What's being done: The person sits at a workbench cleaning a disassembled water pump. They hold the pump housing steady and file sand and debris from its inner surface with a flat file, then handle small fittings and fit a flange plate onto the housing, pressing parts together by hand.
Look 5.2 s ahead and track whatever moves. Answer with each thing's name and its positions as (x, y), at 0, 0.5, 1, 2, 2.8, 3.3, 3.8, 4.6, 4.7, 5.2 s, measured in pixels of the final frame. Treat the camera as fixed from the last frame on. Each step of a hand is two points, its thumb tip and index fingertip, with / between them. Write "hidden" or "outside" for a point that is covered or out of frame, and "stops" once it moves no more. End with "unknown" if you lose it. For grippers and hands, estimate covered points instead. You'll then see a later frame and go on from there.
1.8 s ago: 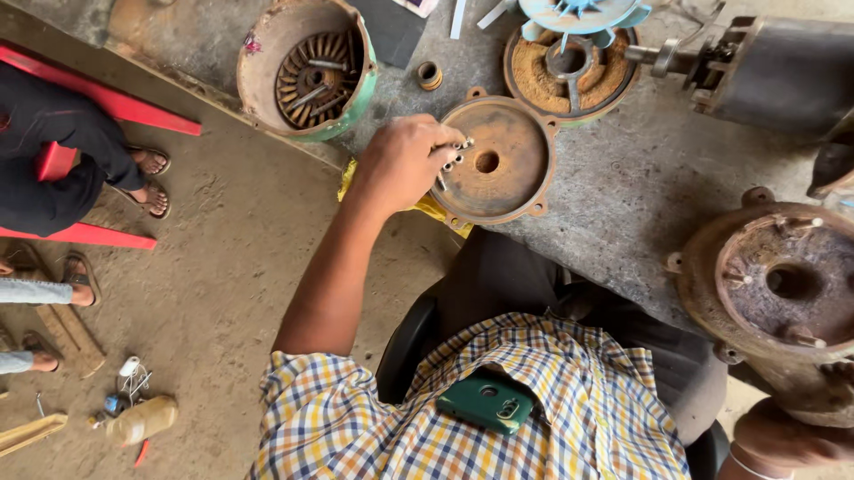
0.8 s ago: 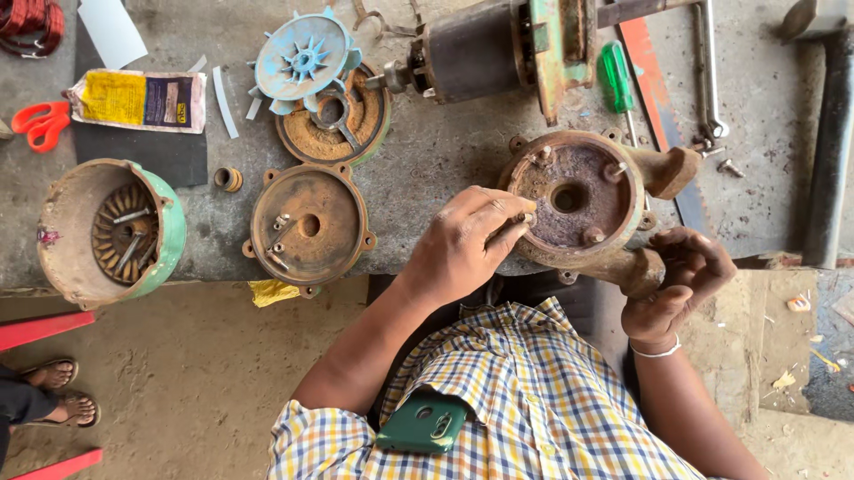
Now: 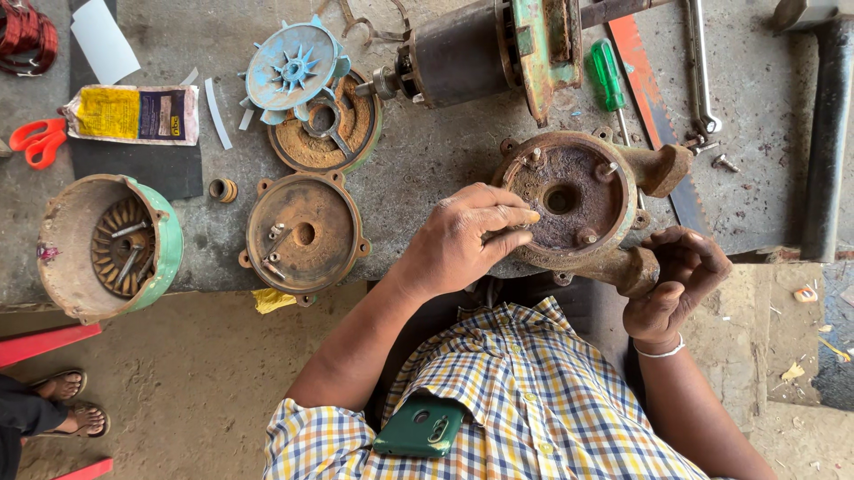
rusty pump housing: (567, 204) (570, 206) (571, 205) (584, 201) (600, 186) (589, 196) (577, 202) stops
small steel nut: hidden (524, 222) (524, 221) hidden (548, 210) (539, 215) (529, 221) stops
left hand: (525, 236)/(531, 216) (526, 234)/(540, 202) (529, 239)/(537, 200) (550, 226)/(520, 219) (560, 224)/(557, 201) (558, 226)/(528, 216) (545, 232)/(528, 213) (544, 240)/(541, 210) (536, 234)/(538, 211) (523, 235)/(529, 185)
right hand: (669, 292)/(691, 239) (672, 290)/(693, 239) (676, 287)/(698, 238) (685, 269)/(706, 238) (676, 264)/(708, 251) (701, 280)/(709, 234) (691, 283)/(700, 237) stops

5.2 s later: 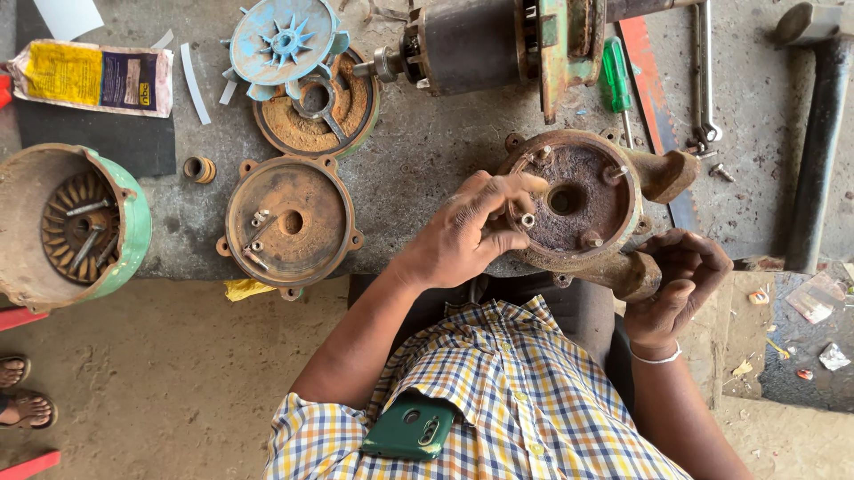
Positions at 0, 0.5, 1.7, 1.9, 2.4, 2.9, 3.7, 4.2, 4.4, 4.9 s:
black-handled hammer: (822, 107) (822, 107) (653, 279) (588, 275) (602, 253) (793, 268) (787, 191) (761, 179) stops
small steel nut: (527, 220) (527, 218) (528, 210) (528, 210) (528, 210) (526, 213) (463, 170) (471, 243) (510, 310) (487, 274)
short threaded stud: hidden hidden (528, 214) (528, 214) (528, 214) (505, 200) (469, 178) (481, 250) (516, 310) (499, 277)
left hand: (523, 234)/(535, 183) (523, 227)/(527, 160) (545, 271)/(501, 150) (546, 268)/(501, 148) (546, 267)/(502, 148) (524, 215)/(534, 193) (456, 171)/(470, 152) (468, 245)/(484, 234) (496, 299)/(510, 288) (481, 276)/(488, 260)
right hand: (682, 291)/(688, 244) (791, 159)/(850, 135) (668, 286)/(624, 289) (616, 271)/(587, 289) (608, 264)/(580, 270) (804, 274)/(762, 271) (758, 190)/(791, 182) (743, 239)/(713, 254) (556, 308)/(519, 316) (505, 296)/(514, 259)

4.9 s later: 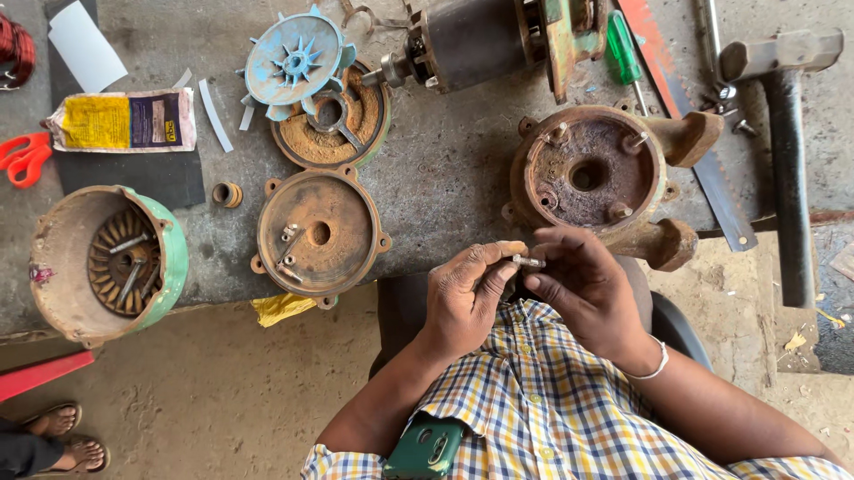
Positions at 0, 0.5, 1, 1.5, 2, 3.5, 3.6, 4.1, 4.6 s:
rusty pump housing: (588, 179) (588, 179) (588, 179) (588, 179) (588, 179) (582, 184) (581, 183) (590, 189) (690, 196)
small steel nut: (518, 259) (514, 260) (510, 266) hidden hidden (326, 232) stops
short threaded stud: (530, 261) (528, 262) (523, 266) (508, 284) (454, 242) (432, 188) stops
left hand: (511, 263)/(516, 246) (509, 265)/(513, 247) (505, 271)/(510, 253) (496, 270)/(506, 267) (366, 245)/(364, 232) (778, 334)/(769, 323) (796, 357)/(802, 347) (582, 37)/outside (554, 38)/(511, 11)
right hand: (537, 282)/(542, 244) (534, 288)/(541, 249) (529, 281)/(525, 269) (520, 300)/(517, 293) (463, 264)/(456, 244) (695, 150)/(709, 103) (682, 146)/(700, 96) (684, 150)/(703, 143) (766, 121)/(812, 98)

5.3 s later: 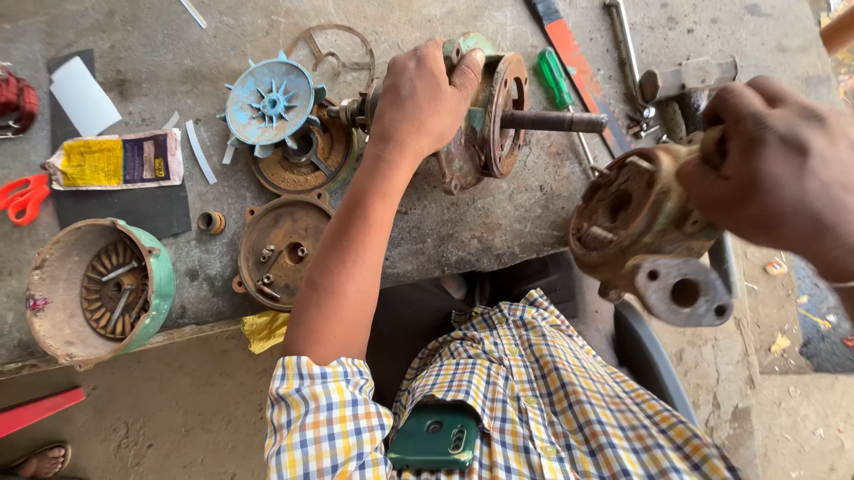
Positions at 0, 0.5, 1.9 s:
rusty pump housing: (643, 227) (625, 219) (655, 222)
left hand: (479, 50)/(445, 56) (464, 40)/(439, 71) (602, 313)/(603, 300)
right hand: (685, 163)/(720, 131) (639, 162)/(685, 119) (689, 169)/(745, 136)

